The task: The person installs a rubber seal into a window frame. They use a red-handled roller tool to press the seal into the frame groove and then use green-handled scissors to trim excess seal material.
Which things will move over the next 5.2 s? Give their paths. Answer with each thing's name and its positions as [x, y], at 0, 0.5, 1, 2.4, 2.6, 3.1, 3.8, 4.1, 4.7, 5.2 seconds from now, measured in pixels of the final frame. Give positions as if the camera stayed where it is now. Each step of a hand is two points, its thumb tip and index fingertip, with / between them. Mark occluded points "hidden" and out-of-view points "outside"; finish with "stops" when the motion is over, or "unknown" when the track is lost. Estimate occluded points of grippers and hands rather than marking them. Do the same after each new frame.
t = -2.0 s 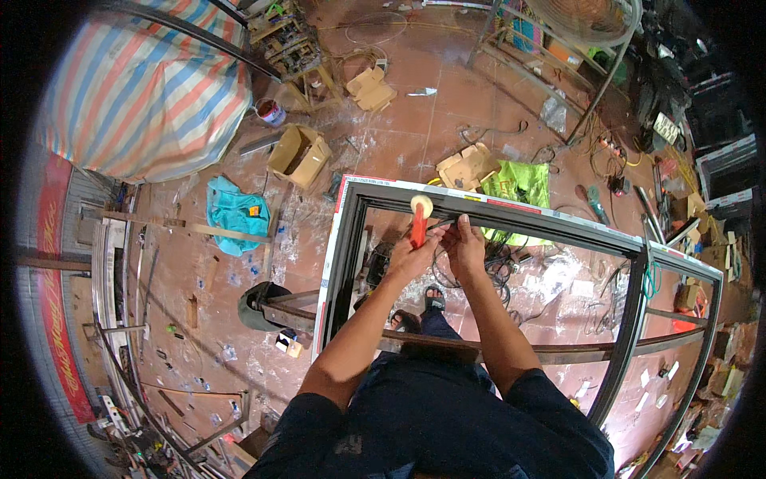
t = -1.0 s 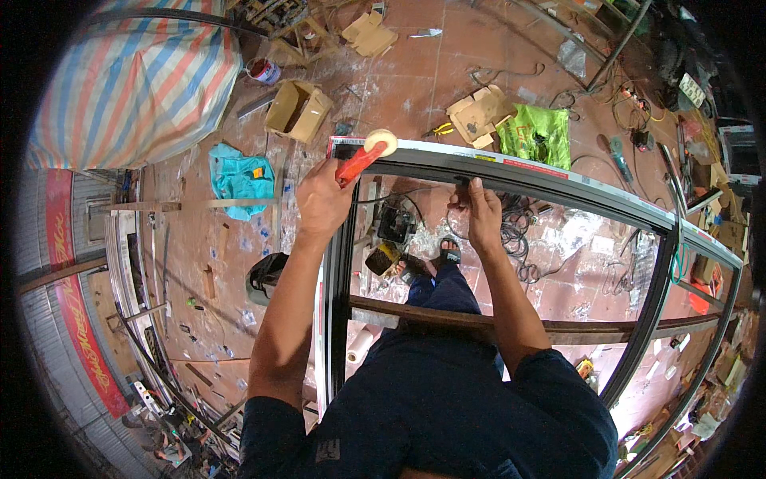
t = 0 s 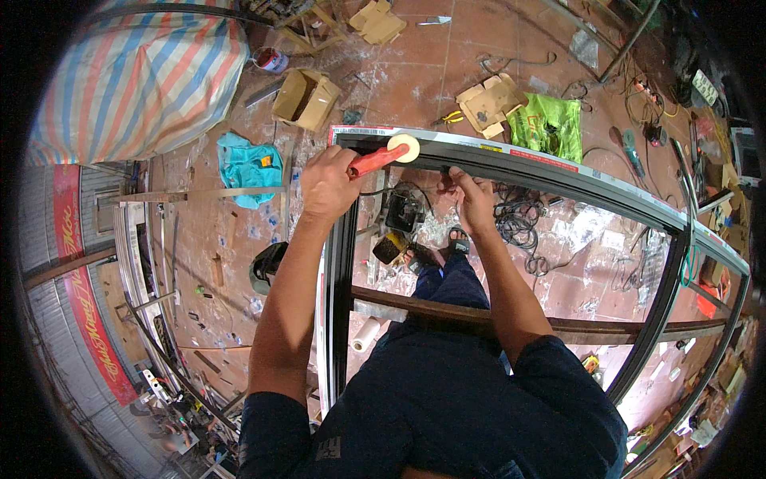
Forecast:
black rubber seal strip: [401, 186] [399, 196] [391, 201] [371, 193] [371, 193] [370, 194] [386, 196] stops
right hand: [454, 170]/[446, 174] [454, 169]/[447, 169] [432, 167]/[425, 171] [385, 155]/[378, 158] [379, 156]/[377, 158] [380, 163]/[377, 167] [439, 164]/[431, 175] [459, 167]/[450, 175] [450, 166]/[436, 174] [428, 164]/[413, 171]

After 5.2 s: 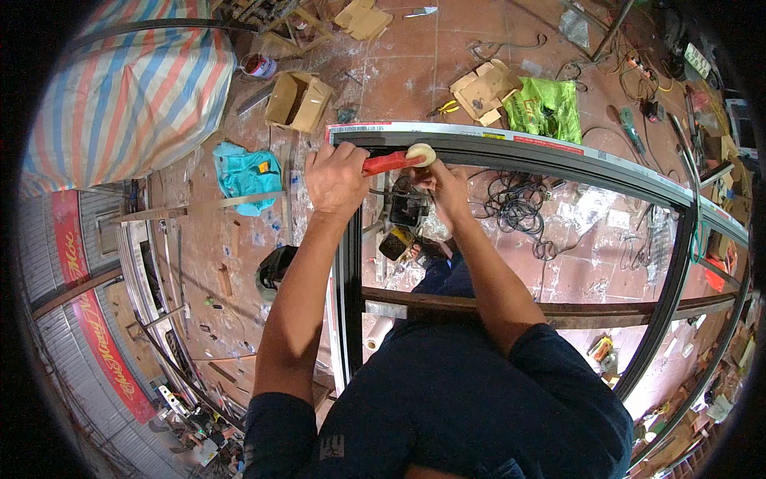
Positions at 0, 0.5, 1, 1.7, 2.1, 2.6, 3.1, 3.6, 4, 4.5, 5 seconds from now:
red-handled roller tool: [385, 163] [385, 162] [323, 147] [411, 171] [427, 177] [442, 195] [475, 159] [399, 139] [388, 131] [385, 130] [385, 126]
black rubber seal strip: [385, 193] [378, 189] [378, 160] [381, 164] [387, 163] [384, 149] [378, 147] [380, 193] stops
left hand: [362, 166]/[365, 158] [361, 165]/[365, 156] [356, 158]/[357, 164] [387, 180]/[400, 182] [390, 169]/[404, 165] [392, 148]/[410, 156] [385, 144]/[405, 155] [386, 143]/[411, 148] stops
right hand: [429, 157]/[415, 164] [393, 158]/[388, 159] [393, 153]/[387, 163] [407, 146]/[400, 153] [420, 142]/[411, 154] [442, 143]/[422, 173] [484, 116]/[474, 137] [376, 113]/[395, 130] [350, 105]/[384, 122] [342, 97]/[376, 121] [339, 96]/[374, 118]

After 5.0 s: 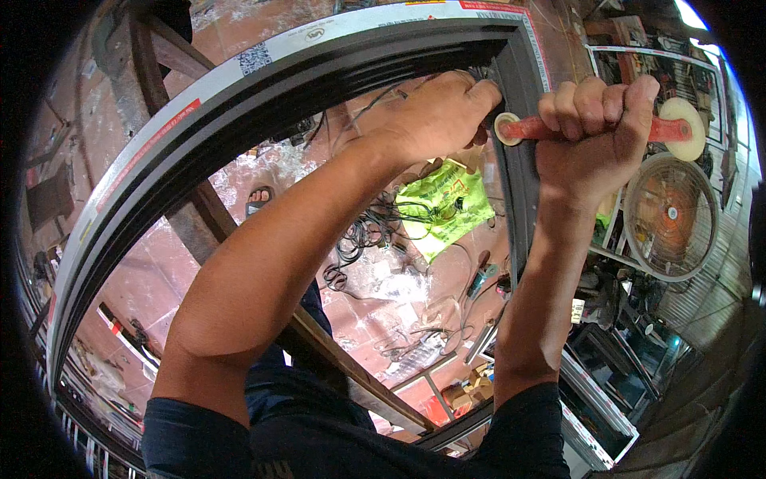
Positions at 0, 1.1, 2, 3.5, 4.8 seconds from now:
red-handled roller tool: [592, 129] [594, 163] [597, 193] [593, 251] [583, 288]
black rubber seal strip: [381, 96] [387, 93] [391, 91] [400, 97] [430, 116]
left hand: [497, 95]/[477, 123] [483, 111]/[478, 112] [488, 95]/[477, 114] [494, 105]/[478, 135] [501, 180]/[488, 183]
right hand: [651, 87]/[612, 122] [655, 135]/[610, 167] [653, 169]/[607, 192] [648, 244]/[601, 255] [630, 277]/[599, 282]

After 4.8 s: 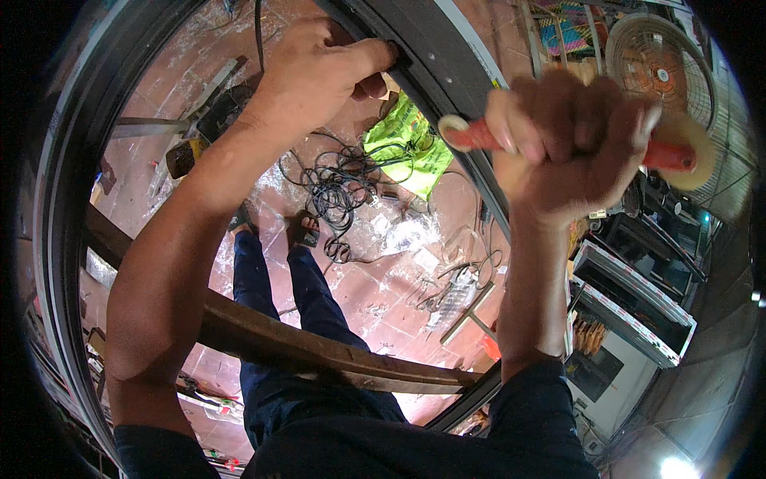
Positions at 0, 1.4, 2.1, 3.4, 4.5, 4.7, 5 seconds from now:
red-handled roller tool: [569, 144] [584, 231] [587, 270] [590, 274] [569, 144] [559, 110] [558, 109]
black rubber seal strip: [259, 36] [264, 28] [264, 12] [264, 18] [263, 21] [261, 13] [263, 14]
left hand: [387, 53]/[382, 69] [369, 43]/[364, 58] [360, 39]/[355, 46] [367, 41]/[357, 57] [389, 58]/[380, 71] [392, 57]/[389, 64] [399, 58]/[386, 79]
right hand: [640, 101]/[593, 126] [646, 229]/[595, 238] [634, 277]/[592, 277] [646, 306]/[598, 296] [660, 126]/[591, 151] [650, 76]/[582, 107] [660, 86]/[589, 114]

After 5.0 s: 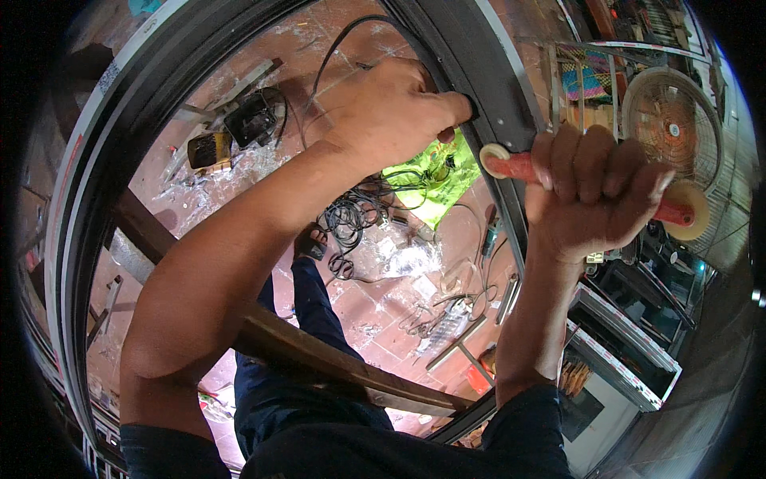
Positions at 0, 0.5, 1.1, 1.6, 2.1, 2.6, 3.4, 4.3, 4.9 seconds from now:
red-handled roller tool: [590, 186] [590, 160] [590, 158] [581, 115] [567, 71] [553, 40] [550, 32] outside [542, 4]
black rubber seal strip: [341, 34] [365, 21] [341, 18] [191, 67] [238, 33] [249, 46] [248, 77] [239, 79] [239, 82]
left hand: [461, 109]/[443, 124] [422, 107]/[391, 97] [334, 72]/[307, 69] outside outside outside outside outside outside
right hand: [670, 177]/[613, 193] [661, 131]/[604, 160] [655, 132]/[598, 153] [661, 85]/[600, 113] [651, 34]/[599, 81] outside/[582, 41] outside/[585, 40] unknown

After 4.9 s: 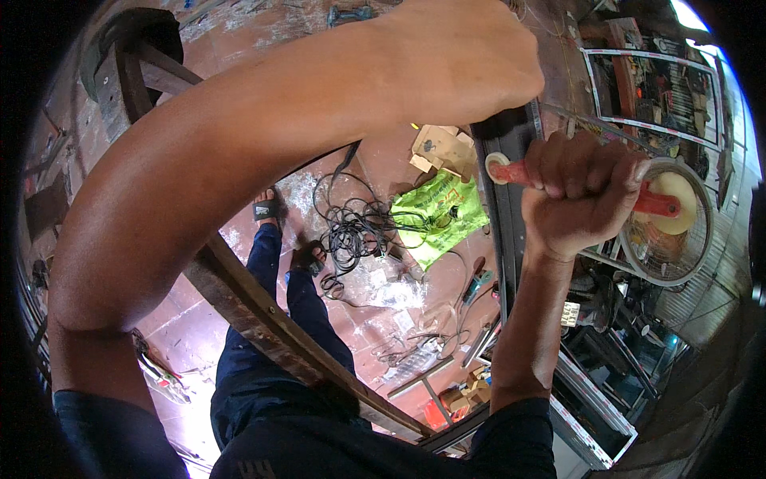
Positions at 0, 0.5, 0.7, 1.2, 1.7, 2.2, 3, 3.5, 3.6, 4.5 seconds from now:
red-handled roller tool: [584, 187] [580, 271] [552, 336] [446, 439] [504, 405] [513, 404] [503, 414] [452, 448] [431, 426] [407, 219]
green-handled scissors: hidden hidden [507, 409] [507, 409] [507, 409] [507, 409] [510, 411] [477, 434] [451, 416] [406, 201]
black rubber seal strip: [349, 156] [347, 146] [343, 147] [335, 149] [333, 142] [337, 152] [350, 157] [338, 151] [332, 148] [363, 158]
left hand: [484, 80]/[467, 82] [474, 85]/[481, 71] [456, 86]/[466, 76] [436, 43]/[435, 35] [443, 35]/[441, 25] [439, 39]/[440, 30] [452, 64]/[466, 51] [426, 86]/[423, 78] [425, 80]/[419, 77] [442, 77]/[441, 68]
right hand: [651, 169]/[596, 189] [623, 263]/[577, 273] [567, 318]/[552, 316] [440, 436]/[453, 436] [498, 405]/[512, 404] [510, 400]/[522, 403] [504, 411]/[499, 407] [457, 458]/[461, 409] [440, 429]/[424, 396] [383, 210]/[373, 202]

